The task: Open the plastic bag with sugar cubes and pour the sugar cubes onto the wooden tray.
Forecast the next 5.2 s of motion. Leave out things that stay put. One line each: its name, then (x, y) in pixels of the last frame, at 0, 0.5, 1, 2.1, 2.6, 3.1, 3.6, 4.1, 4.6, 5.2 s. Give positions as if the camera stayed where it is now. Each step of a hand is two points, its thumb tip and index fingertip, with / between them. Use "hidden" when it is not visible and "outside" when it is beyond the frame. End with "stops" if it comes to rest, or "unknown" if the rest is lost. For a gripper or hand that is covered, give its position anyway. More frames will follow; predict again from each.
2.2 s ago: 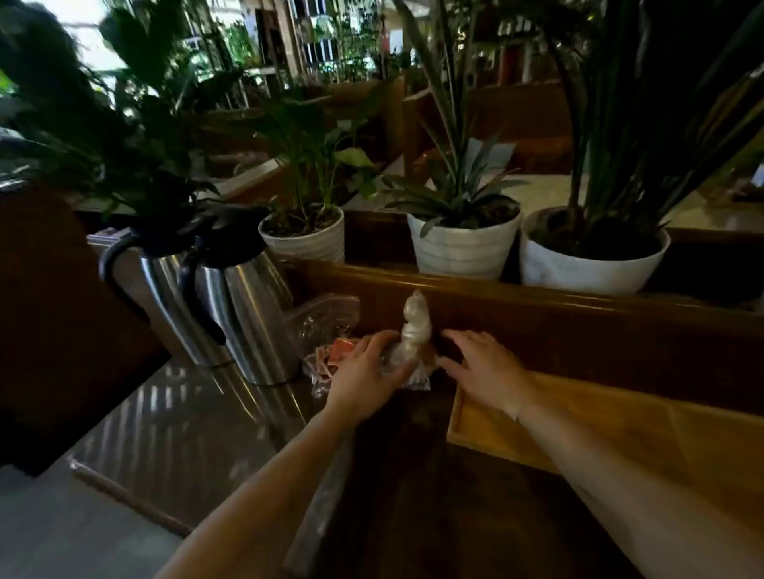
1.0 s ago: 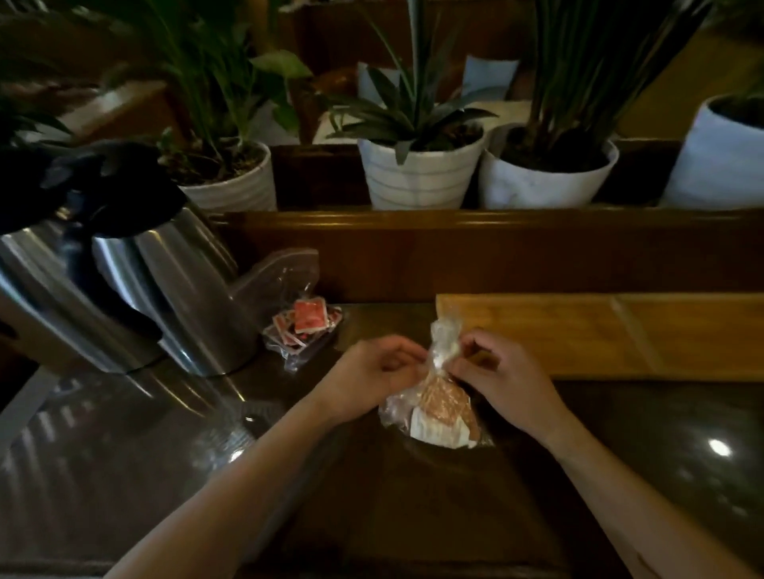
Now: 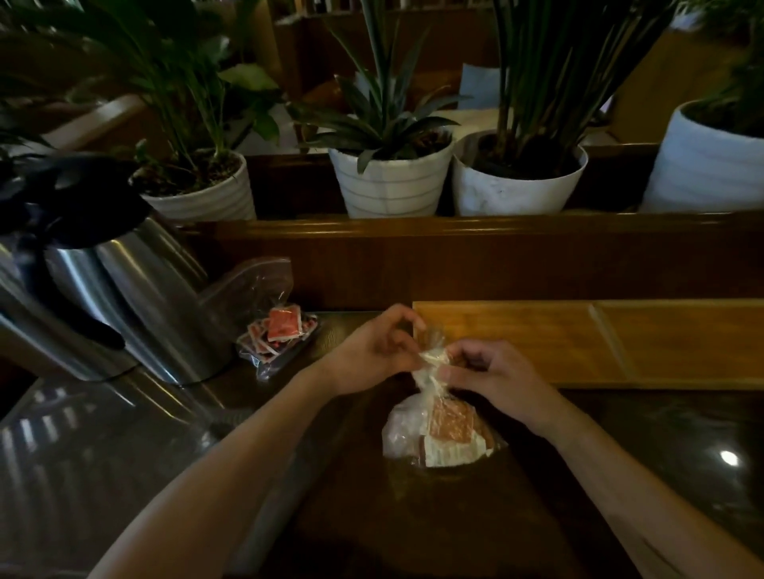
large clear plastic bag: (436, 415) (426, 396) (437, 347) (424, 374) (426, 389) (397, 346) (377, 312) (398, 304) (417, 295) (413, 298)
wrapped brown and white sugar cubes: (454, 435) (422, 413) hidden (406, 407) (418, 432) (368, 407) (387, 401) (385, 406) (414, 401) (427, 387)
left hand: (420, 361)/(423, 336) (446, 347)/(425, 348) (437, 349)/(431, 341) (448, 353)/(423, 362) (422, 398)/(418, 383) (419, 261)/(410, 269) (375, 189)/(353, 197) (401, 188)/(390, 165) (387, 356)/(404, 334) (353, 337)/(365, 333)
right hand: (437, 369)/(433, 368) (440, 336)/(437, 346) (435, 341)/(453, 328) (444, 341)/(446, 340) (438, 339)/(441, 342) (396, 358)/(387, 305) (376, 375)/(390, 324) (392, 362)/(387, 343) (415, 346)/(407, 298) (457, 326)/(447, 316)

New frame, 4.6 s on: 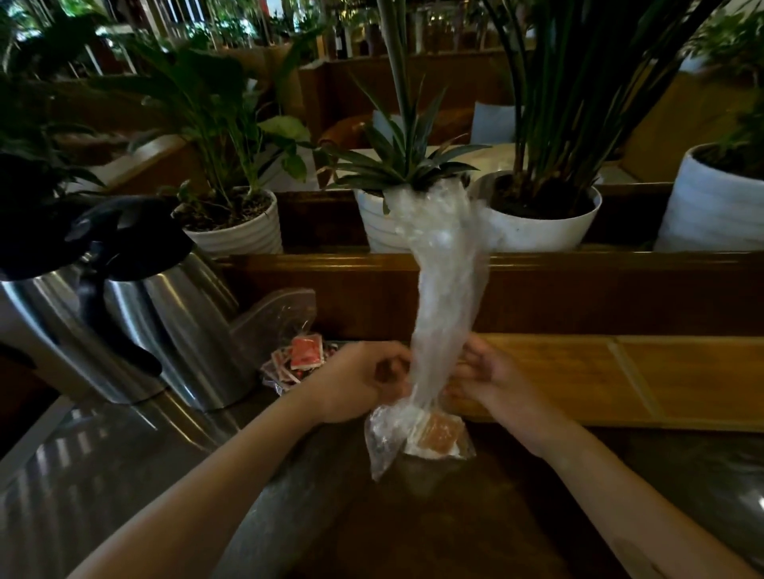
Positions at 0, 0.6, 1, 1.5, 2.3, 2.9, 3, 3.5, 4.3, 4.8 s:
large clear plastic bag: (439, 328) (435, 331) (429, 328) (441, 334) (450, 338) (459, 319) (454, 317) (467, 320) (485, 320) (492, 297)
wrapped brown and white sugar cubes: (437, 435) (448, 422) (453, 422) (470, 429) (470, 420) (470, 414) (468, 417) (464, 419) (462, 411) (391, 368)
left hand: (409, 388)/(427, 367) (376, 368)/(388, 365) (408, 297)/(403, 278) (358, 277)/(365, 259) (357, 253)/(364, 241) (406, 224)/(396, 229) (420, 220)/(409, 225) (374, 340)/(344, 293) (393, 408)/(398, 400) (345, 316)/(355, 315)
right hand: (437, 379)/(430, 331) (478, 360)/(469, 350) (467, 324)/(470, 308) (518, 280)/(512, 277) (534, 295)/(544, 297) (531, 258)/(580, 119) (501, 263)/(524, 155) (522, 227)/(521, 211) (557, 220)/(560, 211) (617, 222)/(617, 217)

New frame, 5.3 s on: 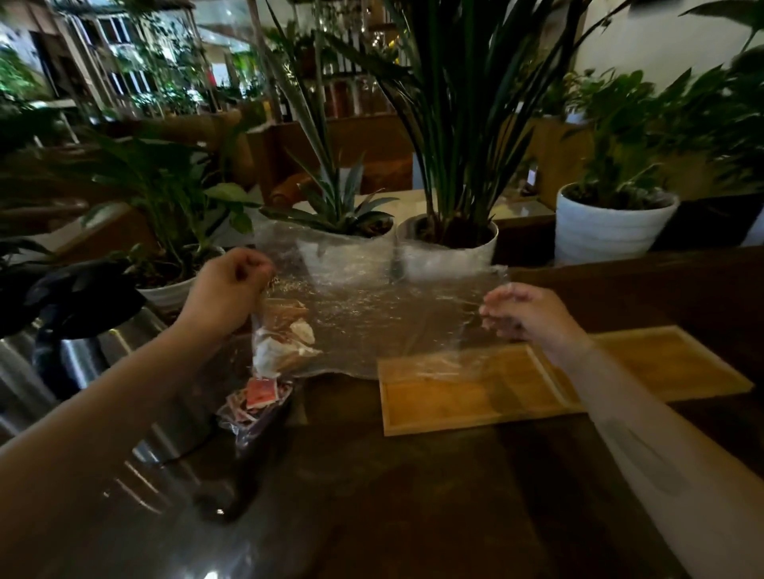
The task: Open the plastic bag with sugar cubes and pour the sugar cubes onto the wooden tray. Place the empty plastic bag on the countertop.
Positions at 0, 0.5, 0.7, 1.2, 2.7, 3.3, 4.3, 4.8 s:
large clear plastic bag: (376, 310) (368, 298) (375, 297) (404, 289) (413, 267) (381, 237) (548, 417) outside
wrapped brown and white sugar cubes: (282, 338) (294, 319) (297, 311) (345, 297) (447, 370) stops
left hand: (271, 263)/(276, 265) (307, 219)/(309, 222) (327, 209)/(333, 211) (379, 188)/(384, 184) (401, 140)/(404, 140) (330, 124)/(335, 119) (416, 373)/(418, 364) (615, 395)/(616, 387)
right hand: (485, 307)/(482, 301) (479, 316)/(478, 318) (481, 326)/(481, 328) (490, 340)/(490, 339) (488, 337)/(485, 337) (495, 301)/(489, 300) (737, 399)/(733, 385) outside

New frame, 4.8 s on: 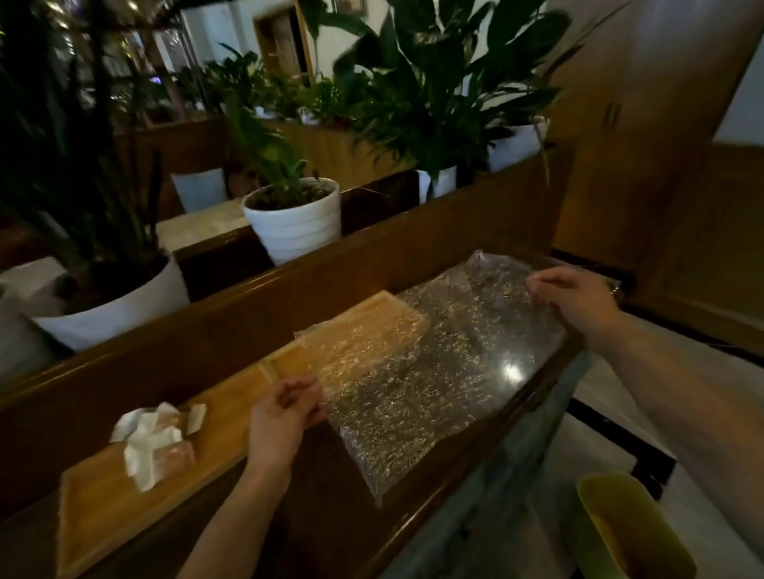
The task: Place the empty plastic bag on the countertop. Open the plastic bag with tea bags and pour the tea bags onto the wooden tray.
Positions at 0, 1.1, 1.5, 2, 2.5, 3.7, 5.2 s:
large clear plastic bag: (430, 358) (505, 304) (494, 301) stops
left hand: (312, 390)/(312, 381) (435, 317)/(439, 315) (431, 316)/(430, 312) (410, 395)/(412, 383) outside outside outside
right hand: (527, 283)/(524, 281) (563, 237)/(558, 236) (569, 246)/(575, 226) (488, 350)/(475, 343) (333, 509)/(315, 501) outside outside

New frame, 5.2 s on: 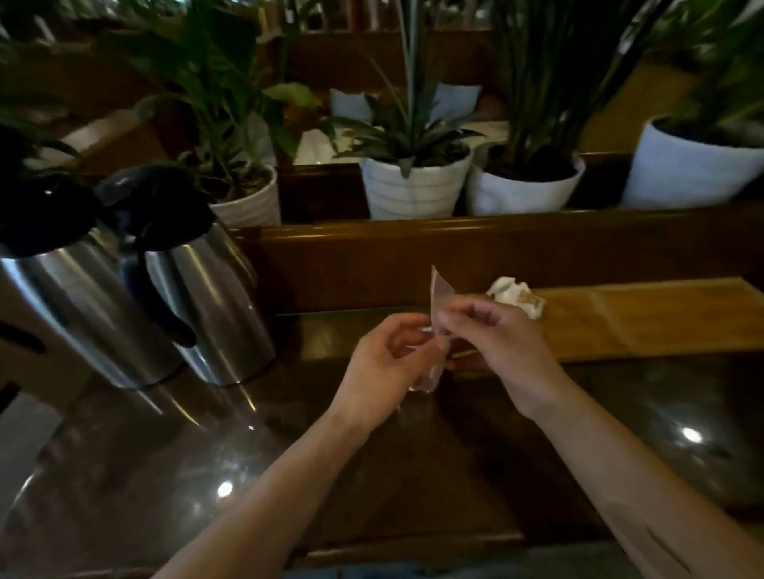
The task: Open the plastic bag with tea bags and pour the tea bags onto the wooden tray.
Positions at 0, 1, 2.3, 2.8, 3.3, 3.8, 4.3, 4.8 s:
small clear zip bag: (436, 332) (472, 396) (479, 390) (476, 376) (464, 365) (451, 350) (460, 345) (514, 346)
red tea bag packets: hidden (435, 368) (451, 354) (436, 385) (441, 384) (431, 378) (429, 370) (473, 365)
left hand: (442, 338)/(437, 318) (523, 408)/(522, 414) (484, 383)/(480, 397) (457, 357)/(449, 369) (479, 326)/(469, 348) (416, 394)/(412, 379) (396, 391)/(403, 389) (438, 325)/(445, 319)
right hand: (441, 313)/(432, 310) (523, 384)/(514, 384) (529, 401)/(536, 410) (543, 382)/(549, 381) (487, 399)/(481, 371) (482, 362)/(478, 344) (500, 341)/(499, 331) (608, 313)/(599, 321)

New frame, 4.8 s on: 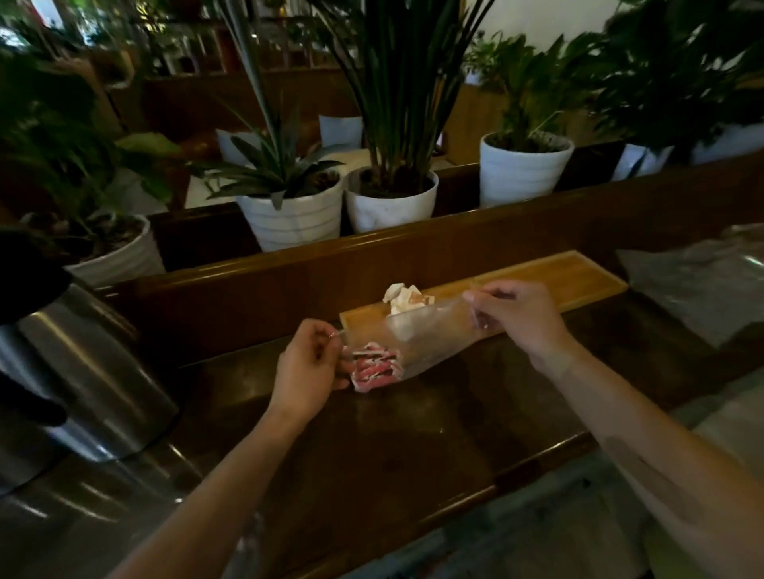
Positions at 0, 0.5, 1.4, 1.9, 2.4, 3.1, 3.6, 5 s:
small clear zip bag: (406, 341) (498, 295) (530, 246) (524, 236) (522, 225) (532, 214) (536, 211) (741, 395)
red tea bag packets: (375, 367) (461, 317) (520, 267) (540, 268) (543, 273) (549, 279) stops
left hand: (333, 338)/(338, 330) (438, 295)/(446, 286) (503, 213)/(514, 203) (515, 192)/(521, 184) (537, 171)/(538, 166) (555, 160)/(558, 156) (535, 155)/(539, 146) (712, 320)/(722, 315)
right hand: (464, 296)/(460, 304) (563, 258)/(554, 266) (570, 254)/(569, 252) (558, 257)/(558, 254) (548, 257)/(545, 254) (550, 252)/(547, 248) (567, 237)/(561, 236) (757, 381)/(750, 378)

